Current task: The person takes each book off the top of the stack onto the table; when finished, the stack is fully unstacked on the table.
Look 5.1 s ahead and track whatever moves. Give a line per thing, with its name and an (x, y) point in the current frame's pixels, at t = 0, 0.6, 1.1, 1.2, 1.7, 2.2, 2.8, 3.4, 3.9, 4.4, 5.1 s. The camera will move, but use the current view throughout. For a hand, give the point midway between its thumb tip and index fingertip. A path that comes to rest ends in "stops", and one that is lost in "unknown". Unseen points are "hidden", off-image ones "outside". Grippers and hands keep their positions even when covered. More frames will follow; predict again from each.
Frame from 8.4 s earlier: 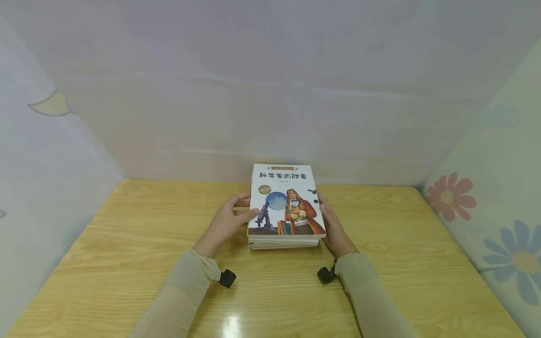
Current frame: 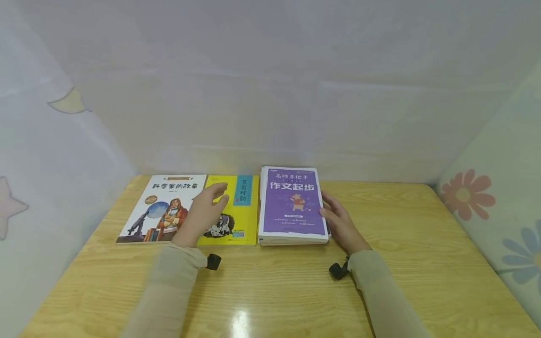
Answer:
purple book with bear cover: (292, 201) (296, 202) (300, 206) (301, 206) (302, 207) (307, 206) (344, 190) (361, 201) (354, 208) (348, 211) (348, 211)
small yellow cartoon book: hidden hidden (265, 217) (265, 217) (265, 217) (265, 217) (265, 217) (265, 217) (265, 217) (265, 217) (291, 206)

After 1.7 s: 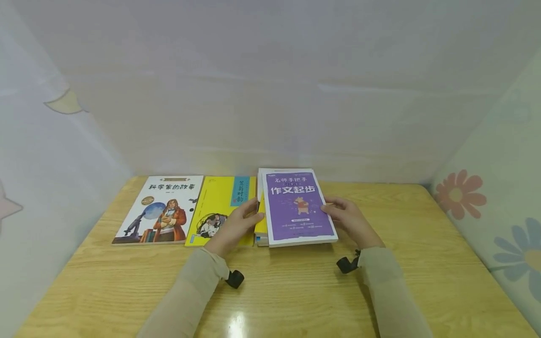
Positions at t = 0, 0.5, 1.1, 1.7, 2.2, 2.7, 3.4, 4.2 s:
purple book with bear cover: (298, 207) (304, 205) (340, 189) (357, 200) (350, 207) (344, 209) stops
small yellow cartoon book: (262, 218) (262, 218) (262, 218) (262, 218) (262, 218) (262, 218) (288, 205) (305, 212)
right hand: (315, 203) (322, 201) (358, 187) (375, 196) (363, 204) (371, 198) (303, 209) (317, 213)

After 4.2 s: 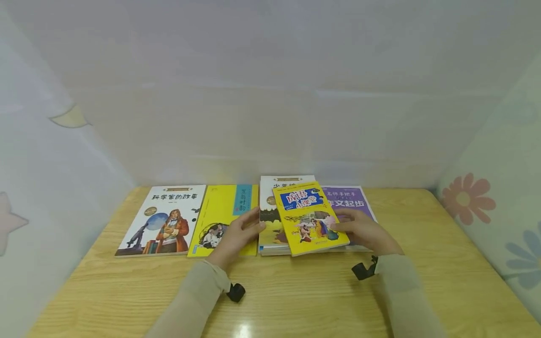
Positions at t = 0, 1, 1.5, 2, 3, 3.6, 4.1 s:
small yellow cartoon book: (309, 218) (387, 202) (395, 209) (401, 215) stops
white book with sunset and couple cover: (273, 208) (273, 208) (273, 208) (273, 208) (273, 208) (285, 210) (280, 210)
right hand: (322, 219) (409, 204) unknown

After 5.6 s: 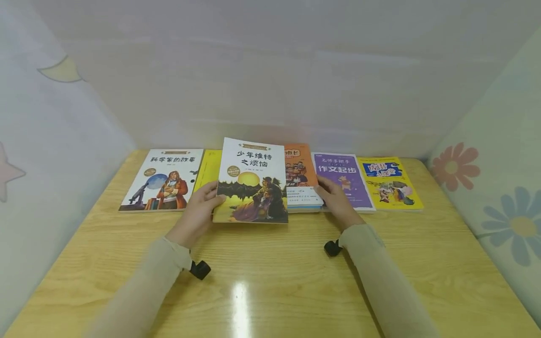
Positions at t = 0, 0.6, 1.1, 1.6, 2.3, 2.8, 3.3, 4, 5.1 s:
white book with sunset and couple cover: (252, 180) (197, 206) (143, 246) (130, 255) (107, 269) (95, 272) stops
orange book with classroom cover: (300, 175) (300, 175) (300, 175) (300, 175) (300, 175) (300, 175) (300, 175) (286, 176) (271, 182)
left hand: (213, 187) (152, 212) (110, 245) unknown

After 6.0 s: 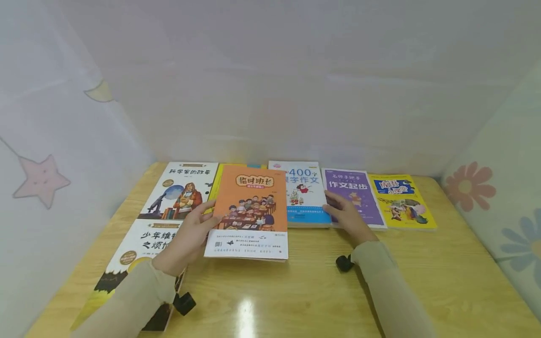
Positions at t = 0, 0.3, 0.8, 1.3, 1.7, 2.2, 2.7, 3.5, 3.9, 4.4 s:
orange book with classroom cover: (249, 211) (232, 240) (222, 277) stops
white and blue book marked 400: (300, 192) (300, 192) (300, 192) (300, 192) (300, 192) (300, 192) (300, 192) (292, 187) stops
left hand: (211, 206) (192, 233) (183, 270) (183, 269) (182, 270) (191, 237) (239, 191) (249, 214) (248, 213) unknown

